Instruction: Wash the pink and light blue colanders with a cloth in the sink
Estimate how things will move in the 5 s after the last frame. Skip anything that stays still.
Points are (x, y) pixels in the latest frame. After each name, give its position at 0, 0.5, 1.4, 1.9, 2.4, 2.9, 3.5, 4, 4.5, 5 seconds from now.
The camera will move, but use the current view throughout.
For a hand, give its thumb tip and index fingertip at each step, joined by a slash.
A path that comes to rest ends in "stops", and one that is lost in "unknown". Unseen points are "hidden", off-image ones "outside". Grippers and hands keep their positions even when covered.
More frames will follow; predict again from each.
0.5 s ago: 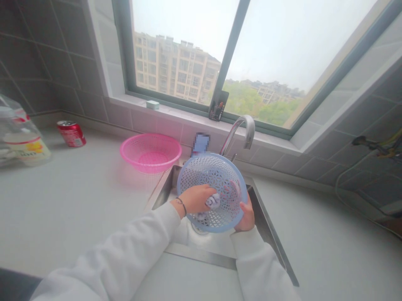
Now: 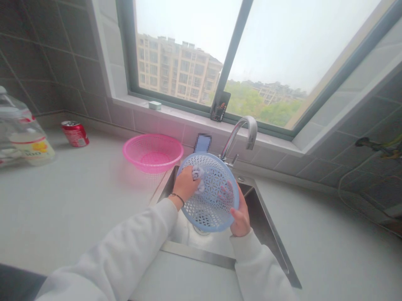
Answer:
pale lavender cloth: (197, 176) (224, 204) (202, 178) (217, 214) (201, 185) (225, 198) (205, 195) (205, 173) (224, 214) (200, 186)
left hand: (196, 178)/(196, 172) (219, 210)/(226, 199) (199, 178)/(200, 172) (212, 214)/(223, 212) (195, 188)/(196, 184) (217, 198)/(228, 190) (202, 198)/(202, 196) (200, 176)/(204, 167) (216, 214)/(227, 212) (197, 189)/(195, 191)
right hand: (231, 207)/(233, 182) (232, 199)/(228, 184) (228, 205)/(229, 183) (238, 199)/(234, 184) (229, 206)/(231, 182) (234, 200)/(229, 183) (239, 202)/(236, 183) (231, 204)/(230, 183) (244, 198)/(235, 183) (233, 205)/(231, 184)

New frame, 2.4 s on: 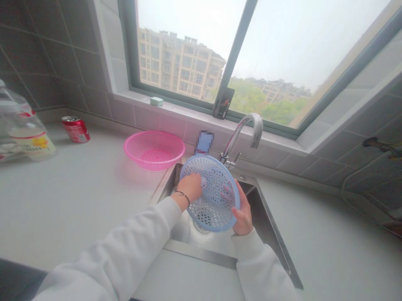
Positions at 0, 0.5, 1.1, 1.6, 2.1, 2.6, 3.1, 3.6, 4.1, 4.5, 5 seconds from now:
pale lavender cloth: (203, 183) (227, 197) (207, 194) (207, 171) (226, 213) (202, 184) (210, 172) (224, 217) (210, 183) (217, 185) (219, 186)
left hand: (197, 186)/(198, 182) (219, 197)/(230, 189) (203, 196)/(203, 194) (202, 174)/(206, 165) (218, 212)/(229, 211) (199, 187)/(197, 189) (204, 176)/(207, 168) (218, 214)/(224, 216) (205, 182)/(206, 181) (210, 187)/(215, 181) (213, 186)/(217, 182)
right hand: (232, 206)/(234, 181) (236, 199)/(231, 182) (242, 201)/(239, 182) (234, 203)/(232, 182) (247, 198)/(238, 182) (236, 204)/(234, 182) (233, 203)/(230, 184) (248, 198)/(236, 183) stops

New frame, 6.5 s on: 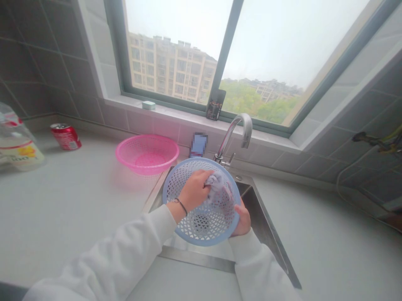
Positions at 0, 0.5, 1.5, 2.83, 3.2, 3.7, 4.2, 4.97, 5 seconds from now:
light blue colander: (202, 201) (217, 192) (214, 200) (207, 189) (177, 166) (164, 160) (150, 154) stops
pink colander: (147, 155) (147, 155) (147, 155) (127, 133) (116, 111) (167, 143) (202, 169) (214, 186) (216, 186)
pale lavender cloth: (215, 184) (211, 201) (206, 187) (151, 162) (151, 167) (181, 191) (202, 230) (199, 236) (197, 230)
left hand: (207, 184)/(215, 173) (205, 198)/(212, 201) (194, 190)/(207, 174) (149, 163)/(147, 155) (147, 169)/(138, 161) (171, 190)/(176, 183) (187, 223)/(200, 220) (189, 231)/(199, 225) (190, 225)/(198, 219)
right hand: (233, 202)/(227, 185) (249, 197)/(243, 182) (242, 197)/(233, 183) (239, 192)/(229, 185) (206, 168)/(197, 163) unknown

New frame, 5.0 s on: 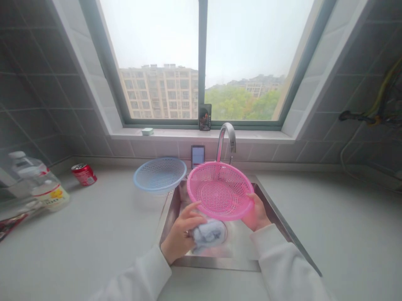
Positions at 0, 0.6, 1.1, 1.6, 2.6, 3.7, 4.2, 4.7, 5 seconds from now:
pink colander: (220, 191) (207, 191) (212, 190) (201, 207) (204, 202) (200, 209) (199, 212) (205, 214) (202, 211)
pale lavender cloth: (209, 234) (206, 244) (205, 239) (201, 200) (223, 202) (215, 196) (213, 194) (225, 207) (218, 198)
left hand: (202, 231)/(207, 224) (202, 243)/(207, 235) (199, 239)/(204, 228) (201, 199)/(196, 191) (220, 205)/(221, 198) (215, 200)/(214, 197) (211, 198)/(211, 193) (220, 210)/(222, 203) (216, 202)/(215, 197)
right hand: (244, 193)/(236, 184) (228, 191)/(222, 187) (235, 190)/(230, 181) (222, 201)/(221, 184) (229, 199)/(224, 192) (226, 203)/(221, 190) (223, 204)/(218, 190) (231, 201)/(224, 189) (227, 202)/(222, 189)

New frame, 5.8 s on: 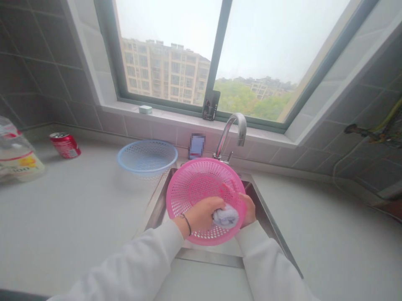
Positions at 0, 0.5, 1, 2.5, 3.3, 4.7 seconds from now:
pink colander: (206, 201) (205, 217) (199, 199) (193, 203) (195, 203) (207, 201)
pale lavender cloth: (225, 217) (218, 207) (218, 201) (208, 186) (215, 196) (225, 218)
left hand: (215, 216)/(223, 214) (212, 206)/(219, 203) (215, 204)/(215, 199) (208, 190)/(206, 186) (213, 199)/(214, 190) (215, 214)/(227, 215)
right hand: (236, 192)/(227, 184) (230, 190)/(218, 188) (225, 195)/(224, 182) (222, 196)/(219, 182) (223, 197)/(220, 184) (237, 194)/(228, 184)

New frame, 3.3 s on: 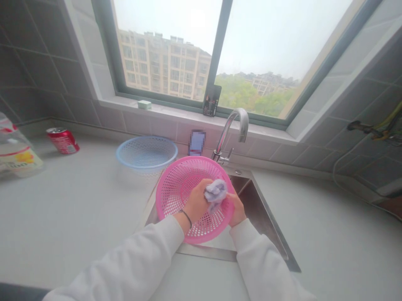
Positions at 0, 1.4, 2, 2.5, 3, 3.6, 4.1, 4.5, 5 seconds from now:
pink colander: (195, 199) (207, 197) (201, 197) (203, 198) (204, 198) (203, 199) (202, 200) (196, 202) (195, 203)
pale lavender cloth: (215, 192) (225, 214) (224, 198) (226, 206) (226, 209) (224, 204) (224, 206) (213, 191) (211, 190)
left hand: (213, 195)/(214, 187) (215, 210)/(227, 211) (216, 200)/(224, 192) (219, 205)/(227, 200) (217, 207)/(227, 205) (217, 203)/(227, 198) (217, 208)/(225, 203) (213, 193)/(217, 184) (211, 192)/(214, 183)
right hand: (223, 193)/(220, 180) (237, 191)/(229, 181) (231, 192)/(223, 185) (234, 190)/(222, 185) (234, 190)/(227, 186) unknown

